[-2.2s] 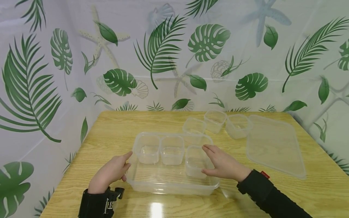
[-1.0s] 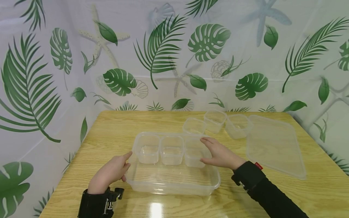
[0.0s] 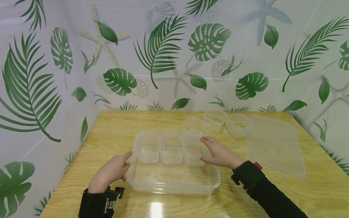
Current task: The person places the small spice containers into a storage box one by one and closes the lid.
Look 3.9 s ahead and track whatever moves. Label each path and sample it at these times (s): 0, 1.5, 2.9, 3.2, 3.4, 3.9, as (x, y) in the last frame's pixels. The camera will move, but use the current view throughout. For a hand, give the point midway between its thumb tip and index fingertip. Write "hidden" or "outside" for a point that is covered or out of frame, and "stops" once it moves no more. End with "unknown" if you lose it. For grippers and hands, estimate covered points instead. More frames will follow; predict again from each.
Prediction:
right hand: (203, 145) (196, 123) (203, 123) stops

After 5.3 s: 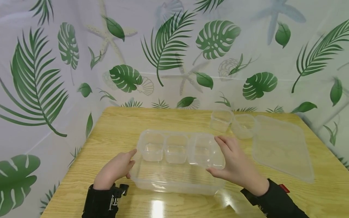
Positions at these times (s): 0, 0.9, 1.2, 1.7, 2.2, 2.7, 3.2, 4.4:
small clear square container: (208, 151) (202, 167) (202, 169) (201, 169) (200, 170) (199, 170) (198, 170) (184, 169)
right hand: (212, 149) (209, 163) (207, 163) (206, 163) (205, 164) (204, 165) (212, 166) (204, 170)

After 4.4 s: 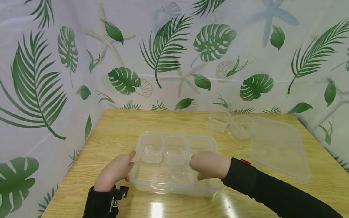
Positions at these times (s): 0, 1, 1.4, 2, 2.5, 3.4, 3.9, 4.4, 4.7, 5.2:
small clear square container: (183, 170) (166, 170) (161, 170) (153, 169) (149, 168) stops
right hand: (203, 171) (185, 167) (181, 167) (173, 168) (170, 168) (171, 165) (190, 144) (210, 133) (215, 126) (220, 116)

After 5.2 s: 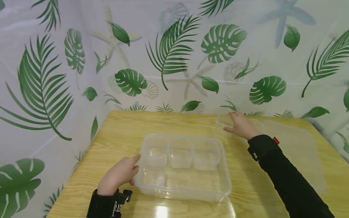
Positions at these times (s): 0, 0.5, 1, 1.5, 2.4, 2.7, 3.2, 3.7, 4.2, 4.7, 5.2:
small clear square container: (226, 123) (225, 123) (225, 124) (225, 127) (230, 142) (231, 141) (236, 128) (234, 138) (215, 166) (209, 175) (208, 176)
right hand: (228, 119) (229, 117) (230, 120) (230, 123) (234, 137) (235, 136) (241, 127) (239, 137) (220, 162) (214, 169) (211, 169)

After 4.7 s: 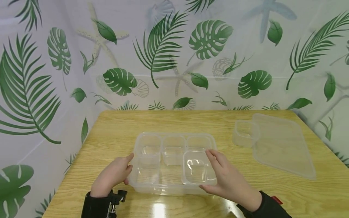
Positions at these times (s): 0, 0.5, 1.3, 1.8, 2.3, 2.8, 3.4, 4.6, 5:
small clear square container: (198, 168) (198, 168) (196, 169) (194, 170) (192, 170) (187, 171) (178, 171) (174, 171) (174, 171)
right hand: (205, 162) (203, 163) (201, 165) (201, 165) (201, 167) (200, 171) (194, 171) (194, 168) (214, 147)

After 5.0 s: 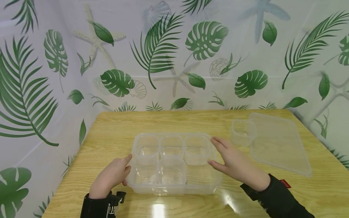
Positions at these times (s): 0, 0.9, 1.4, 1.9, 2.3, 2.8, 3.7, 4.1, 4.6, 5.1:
small clear square container: (243, 133) (243, 133) (241, 132) (241, 132) (239, 133) (239, 134) (223, 145) (212, 162) (209, 168) (206, 170)
right hand: (212, 146) (240, 129) (243, 131) (244, 129) (243, 128) (243, 129) (229, 143) (218, 158) (214, 164) (211, 164)

